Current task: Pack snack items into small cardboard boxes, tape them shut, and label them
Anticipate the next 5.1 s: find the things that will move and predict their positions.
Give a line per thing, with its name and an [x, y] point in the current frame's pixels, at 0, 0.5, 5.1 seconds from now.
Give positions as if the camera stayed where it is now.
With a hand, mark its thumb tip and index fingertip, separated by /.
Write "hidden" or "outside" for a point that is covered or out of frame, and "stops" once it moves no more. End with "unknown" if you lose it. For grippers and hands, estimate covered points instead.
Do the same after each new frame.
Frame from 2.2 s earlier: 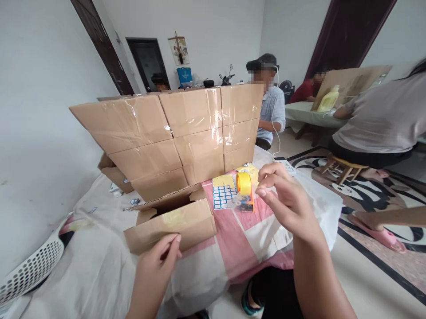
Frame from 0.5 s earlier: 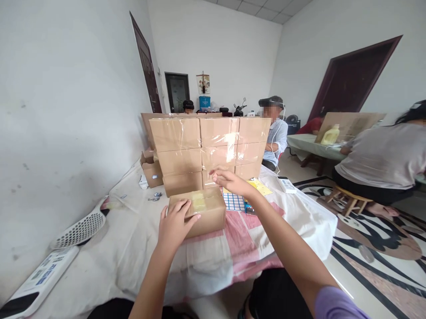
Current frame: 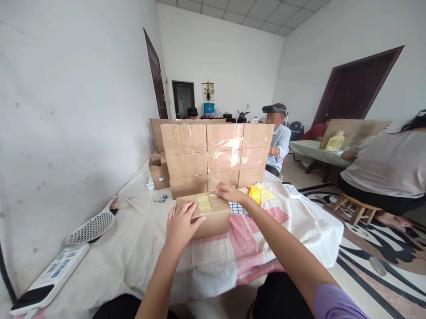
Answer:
small cardboard box: [204, 215] [203, 216] [204, 194]
left hand: [201, 215]/[199, 204] [201, 215]/[199, 204] [182, 221]/[184, 207]
right hand: [216, 192]/[216, 195] [215, 193]/[217, 180] unknown

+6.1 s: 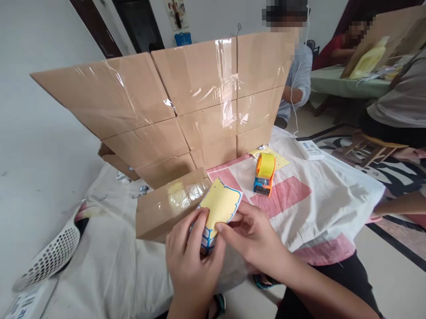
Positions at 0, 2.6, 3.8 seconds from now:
small cardboard box: [172, 207] [172, 207] [189, 201]
sheet of blue-bordered labels: [217, 211] hidden [235, 177]
small blue-bordered label: hidden [217, 223] [227, 189]
left hand: [216, 228]/[208, 210] [213, 226]/[214, 224] [184, 207]/[179, 192]

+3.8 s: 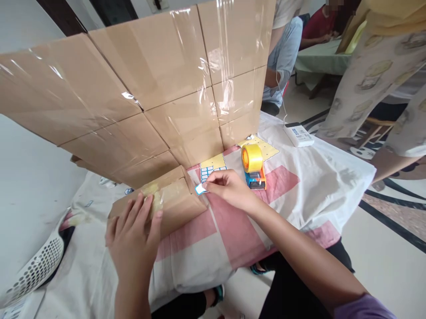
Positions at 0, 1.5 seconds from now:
small blue-bordered label: [200, 189] [194, 204]
left hand: [158, 211]/[151, 195] [140, 221]/[147, 204]
right hand: [200, 185]/[205, 191] [209, 195]/[212, 180]

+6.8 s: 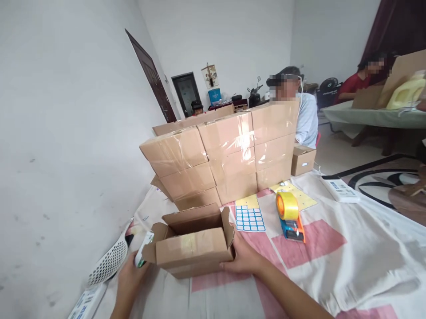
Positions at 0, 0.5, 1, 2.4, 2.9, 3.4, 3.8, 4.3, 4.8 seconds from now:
small cardboard box: [192, 245] [190, 253] [188, 264] [192, 271] [192, 266] [192, 260] [193, 256] [191, 262] [195, 262]
white and green drink carton: [143, 250] [185, 233] [186, 298] [204, 244] hidden hidden hidden hidden hidden
left hand: [150, 255]/[142, 252] [184, 246]/[175, 228] outside/[180, 288] [196, 255]/[199, 239] [190, 255]/[199, 240] [139, 266]/[144, 251] [117, 255]/[123, 240] [138, 250]/[145, 241] [163, 263]/[167, 251]

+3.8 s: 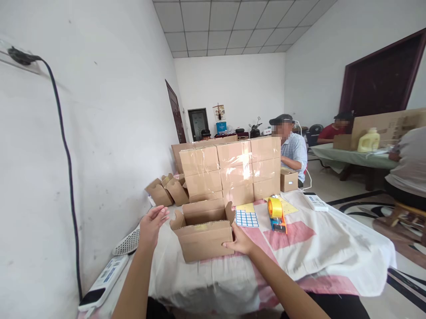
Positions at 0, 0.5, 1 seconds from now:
left hand: [167, 209]/[164, 207] [175, 214]/[174, 215] [189, 224]/[190, 222]
right hand: [223, 246]/[224, 225] [224, 247]/[225, 225] [225, 244]/[228, 215]

